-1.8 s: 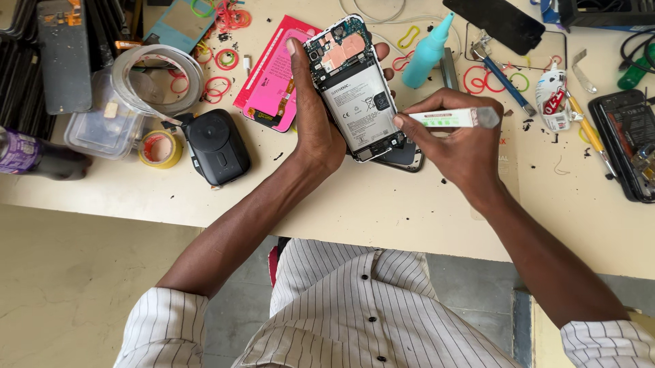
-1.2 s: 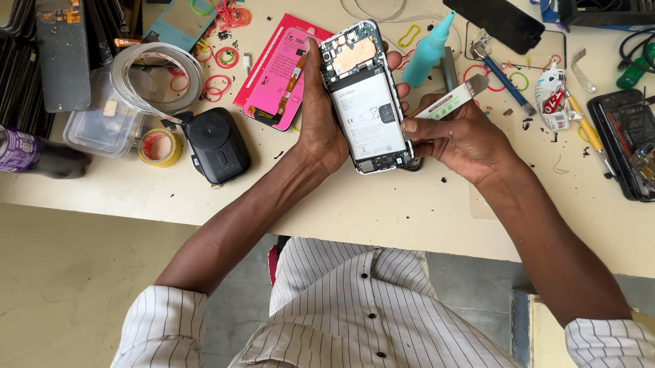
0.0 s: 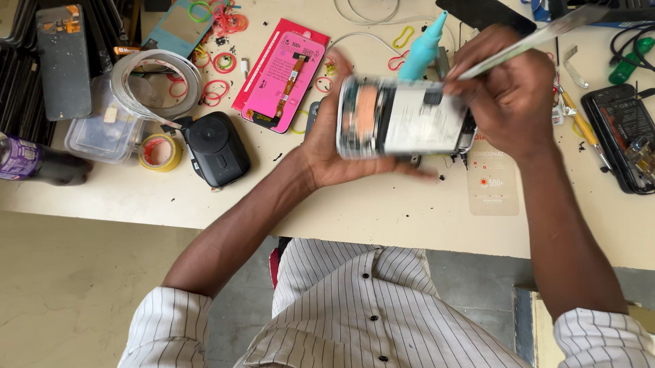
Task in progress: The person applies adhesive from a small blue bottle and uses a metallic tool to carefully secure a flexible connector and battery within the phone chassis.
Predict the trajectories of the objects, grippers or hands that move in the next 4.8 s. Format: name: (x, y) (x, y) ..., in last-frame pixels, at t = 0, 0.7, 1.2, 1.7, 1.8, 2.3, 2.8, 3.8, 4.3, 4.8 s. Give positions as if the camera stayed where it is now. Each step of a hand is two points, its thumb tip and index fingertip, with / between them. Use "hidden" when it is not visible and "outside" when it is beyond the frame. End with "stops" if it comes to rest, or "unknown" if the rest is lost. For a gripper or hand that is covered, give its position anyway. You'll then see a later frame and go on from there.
opened phone chassis with battery: (403, 118) (380, 131) (383, 135) (383, 135) (385, 136) (381, 140) (380, 139) (375, 140) (373, 135) (378, 132)
flat metal pry tool with white label: (527, 43) (491, 71) (466, 89) (455, 102) (448, 107) (467, 91) (462, 87) (417, 62) (412, 61) (405, 118)
small blue squeeze bottle: (422, 52) (422, 52) (422, 52) (422, 52) (422, 52) (422, 52) (422, 52) (422, 52) (448, 42) (455, 55)
left hand: (342, 55)/(443, 92) (388, 99)/(390, 58) (391, 119)/(386, 62) (398, 126)/(381, 66) (401, 128)/(382, 69) (407, 109)/(392, 75) (363, 74)/(404, 61) (312, 80)/(361, 70) (312, 78)/(361, 66) (313, 77)/(355, 69)
right hand: (444, 81)/(461, 69) (444, 74)/(447, 62) (418, 91)/(425, 77) (410, 95)/(420, 81) (408, 98)/(416, 87) (417, 102)/(420, 90) (427, 98)/(426, 86) (447, 59)/(490, 12) (428, 56)/(445, 14) (438, 64)/(454, 34)

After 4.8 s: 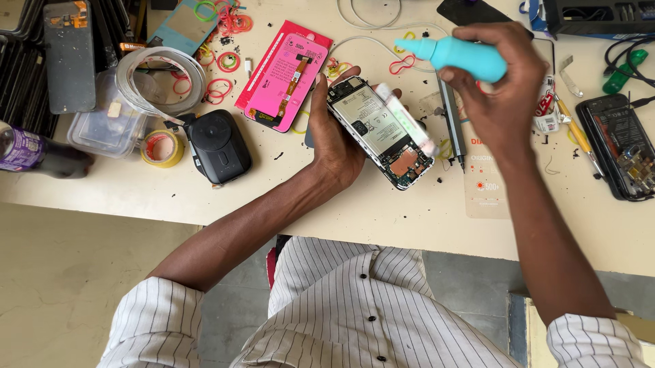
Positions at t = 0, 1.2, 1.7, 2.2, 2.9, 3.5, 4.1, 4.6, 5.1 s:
opened phone chassis with battery: (380, 133) (379, 138) (379, 137) (379, 137) (382, 138) (382, 144) (379, 154) (368, 135) (367, 132)
flat metal pry tool with white label: (406, 120) (422, 136) (476, 67) (455, 91) (449, 102) (447, 97) (441, 87) (389, 49) (385, 47)
small blue squeeze bottle: (461, 57) (399, 52) (399, 52) (399, 52) (399, 52) (399, 52) (399, 52) (399, 52) (415, 36)
left hand: (317, 76)/(358, 70) (351, 82)/(366, 70) (341, 78)/(373, 66) (322, 73)/(378, 65) (336, 75)/(388, 68) (343, 76)/(396, 74) (341, 80)/(398, 85) (300, 78)/(351, 66) (299, 77)/(350, 70)
right hand: (441, 67)/(457, 39) (416, 142)/(431, 116) (467, 88)/(451, 61) (422, 85)/(418, 65) (408, 96)/(410, 87) (404, 101)/(405, 92) (404, 106)/(408, 98) (423, 67)/(417, 40) (407, 45)/(434, 7)

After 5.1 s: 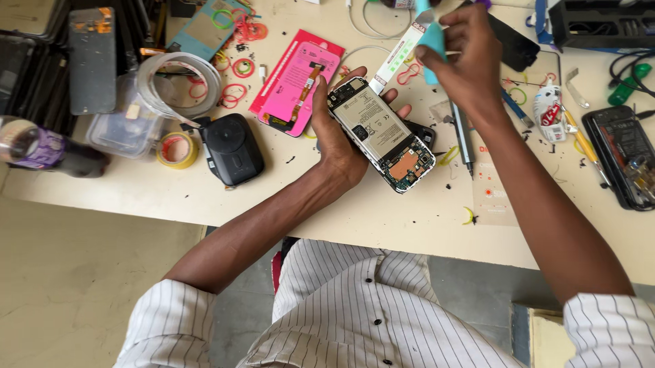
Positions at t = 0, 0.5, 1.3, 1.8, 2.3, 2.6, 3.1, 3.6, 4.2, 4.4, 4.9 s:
opened phone chassis with battery: (380, 134) (393, 139) (391, 140) (389, 138) (389, 137) (387, 137) (385, 134) (387, 136) (389, 137) (389, 137) (396, 143)
flat metal pry tool with white label: (400, 53) (419, 59) (421, 60) (423, 59) (428, 59) (430, 59) (423, 56) (427, 58) (428, 56) (428, 58) (451, 71)
small blue squeeze bottle: (430, 43) (475, 80) (446, 78) (447, 75) (445, 72) (443, 72) (493, 31) (433, 61) (437, 53) stops
left hand: (317, 79)/(366, 74) (343, 90)/(381, 76) (343, 89)/(382, 76) (344, 88)/(383, 73) (347, 89)/(385, 69) (347, 89)/(385, 68) (340, 89)/(381, 66) (344, 89)/(383, 69) (345, 89)/(383, 68) (347, 89)/(385, 68) (360, 88)/(404, 74)
right hand: (420, 52)/(448, 17) (461, 92)/(473, 66) (466, 89)/(439, 71) (481, 85)/(444, 70) (485, 80)/(444, 67) (485, 78)/(444, 68) (506, 45)/(522, 19) (419, 75)/(436, 42) (471, 56)/(493, 26) (462, 69)/(481, 58) (421, 93)/(427, 86)

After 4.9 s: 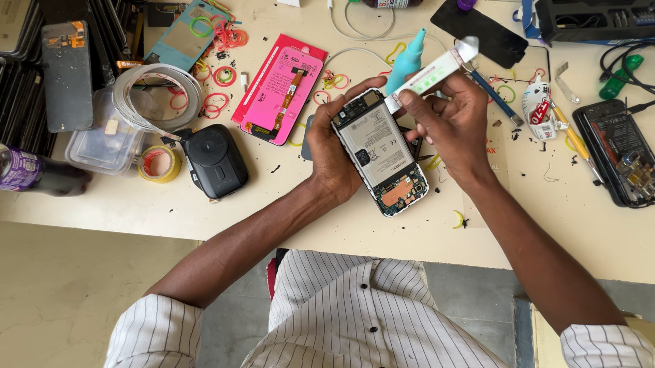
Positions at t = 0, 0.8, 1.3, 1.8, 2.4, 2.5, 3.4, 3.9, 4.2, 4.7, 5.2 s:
opened phone chassis with battery: (380, 151) (385, 160) (384, 163) (381, 152) (382, 161) (383, 163) (383, 170) (388, 156) (393, 139) (379, 136) (367, 128)
flat metal pry tool with white label: (432, 75) (443, 93) (444, 100) (447, 121) (452, 115) (451, 116) (450, 124) (464, 105) (480, 100) (481, 102) (460, 119)
left hand: (339, 96)/(384, 79) (364, 88)/(398, 86) (368, 89)/(401, 93) (361, 85)/(390, 85) (367, 87)/(402, 91) (371, 89)/(404, 93) (373, 93)/(405, 103) (373, 85)/(406, 87) (393, 108)/(411, 107) (387, 102)/(393, 64) (368, 92)/(370, 54)
right hand: (402, 98)/(409, 90) (414, 114)/(412, 105) (414, 118)/(415, 105) (402, 120)/(409, 111) (419, 132)/(415, 122) (420, 135)/(418, 126) (418, 143)/(424, 136) (423, 125)/(429, 116) (430, 111)/(438, 100) (426, 119)/(432, 106) (407, 127)/(414, 118)

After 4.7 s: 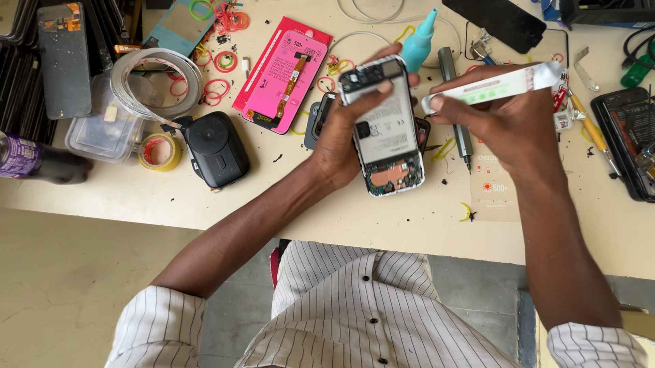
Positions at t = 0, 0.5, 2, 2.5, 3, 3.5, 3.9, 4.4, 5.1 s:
opened phone chassis with battery: (382, 125) (369, 116) (360, 106) (363, 107) (362, 108) (366, 112) (363, 117) stops
flat metal pry tool with white label: (492, 87) (469, 106) (449, 120) (457, 106) (466, 109) (458, 109) (446, 119) stops
left hand: (391, 88)/(397, 46) (370, 77)/(373, 36) (387, 82)/(364, 28) (364, 69)/(369, 22) (371, 78)/(368, 26) (371, 83)/(378, 28) (357, 88)/(373, 40) (353, 82)/(376, 40) (351, 80)/(373, 44)
right hand: (433, 106)/(439, 92) (412, 115)/(419, 105) (398, 121)/(403, 111) (421, 124)/(421, 112) (412, 134)/(426, 125) (417, 136)/(420, 126) (411, 142)/(418, 136) (409, 146)/(415, 140) (408, 146)/(419, 138)

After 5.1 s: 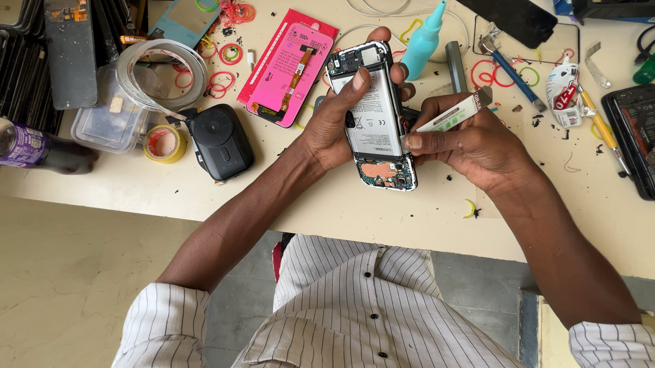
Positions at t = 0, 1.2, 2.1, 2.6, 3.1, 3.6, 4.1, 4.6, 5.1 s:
opened phone chassis with battery: (372, 116) (392, 162) (375, 91) (391, 106) (391, 107) (389, 113) (387, 114) (360, 101) (346, 96)
flat metal pry tool with white label: (450, 117) (458, 88) (500, 52) (482, 77) (474, 87) (478, 76) (460, 65) (411, 39) (384, 30)
small blue squeeze bottle: (423, 43) (423, 43) (423, 43) (423, 43) (423, 43) (423, 43) (423, 43) (423, 43) (374, 25)
left hand: (359, 74)/(382, 38) (382, 55)/(431, 111) (383, 80)/(400, 57) (412, 121)/(415, 91) (417, 123)/(416, 89) (423, 119)/(419, 85) (387, 92)/(410, 92) (338, 75)/(373, 56) (317, 74)/(348, 55)
right hand: (415, 142)/(427, 134) (427, 114)/(422, 108) (488, 51)/(453, 67) (428, 89)/(434, 74) (422, 95)/(430, 82) (426, 101)/(429, 88) (438, 96)/(438, 74) (435, 64)/(447, 35) (381, 42)/(393, 17)

